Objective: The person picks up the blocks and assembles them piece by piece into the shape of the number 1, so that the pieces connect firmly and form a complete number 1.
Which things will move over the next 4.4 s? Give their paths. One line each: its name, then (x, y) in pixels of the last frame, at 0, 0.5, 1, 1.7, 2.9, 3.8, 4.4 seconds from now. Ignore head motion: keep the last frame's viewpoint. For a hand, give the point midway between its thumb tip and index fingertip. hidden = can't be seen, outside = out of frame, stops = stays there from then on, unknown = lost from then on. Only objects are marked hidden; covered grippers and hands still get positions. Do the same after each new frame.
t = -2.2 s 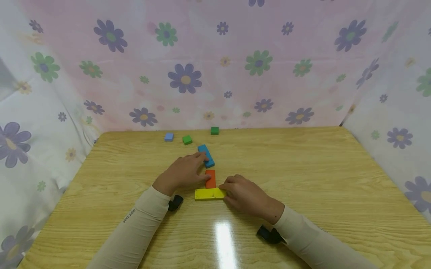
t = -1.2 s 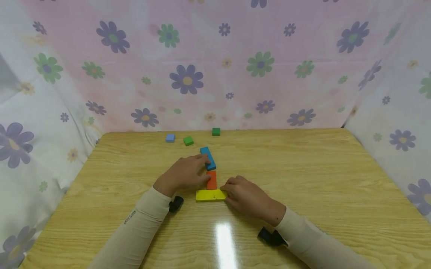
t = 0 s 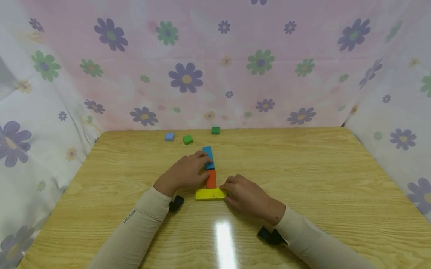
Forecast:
right hand: (227, 195) (226, 195) (226, 195) (226, 195) (227, 190) (226, 148) (222, 140)

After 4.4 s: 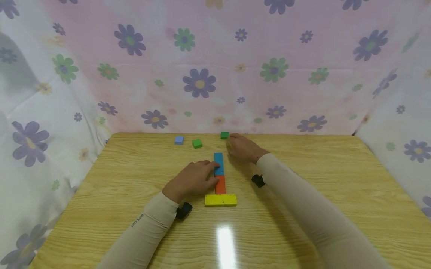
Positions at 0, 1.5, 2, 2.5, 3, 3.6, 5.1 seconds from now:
small dark green block: (225, 135) (223, 137) (222, 139) (220, 142) (220, 144) (219, 146) (217, 148)
right hand: (232, 145) (227, 143) (227, 145) (225, 147) (226, 151) (226, 152) (225, 157)

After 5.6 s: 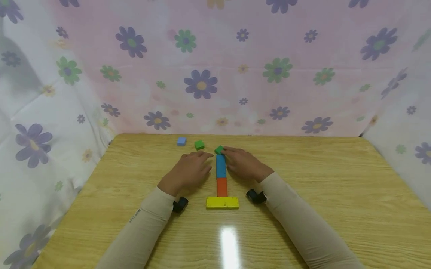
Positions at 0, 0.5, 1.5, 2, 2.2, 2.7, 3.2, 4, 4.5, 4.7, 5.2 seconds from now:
small light green block: (199, 145) (200, 144) (200, 145) (202, 147) (204, 148) (207, 151) (208, 152) (210, 154) stops
left hand: (216, 162) (206, 152) (205, 153) (207, 155) (208, 156) (211, 158) (212, 159) stops

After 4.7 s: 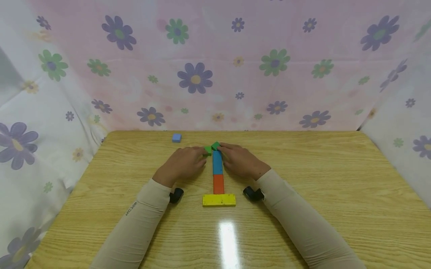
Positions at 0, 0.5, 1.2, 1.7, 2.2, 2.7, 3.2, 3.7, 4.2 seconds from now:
left hand: (211, 158) (211, 158) (207, 154) (201, 150) (189, 145) (183, 143) stops

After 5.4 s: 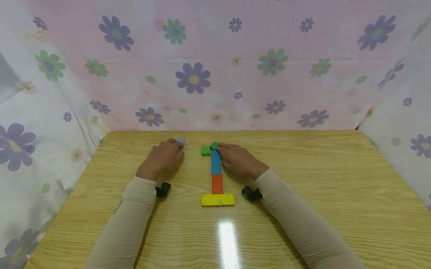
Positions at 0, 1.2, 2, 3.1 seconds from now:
small lavender-blue block: (181, 143) (187, 147) (190, 150) hidden
left hand: (187, 148) (191, 153) (195, 156) unknown

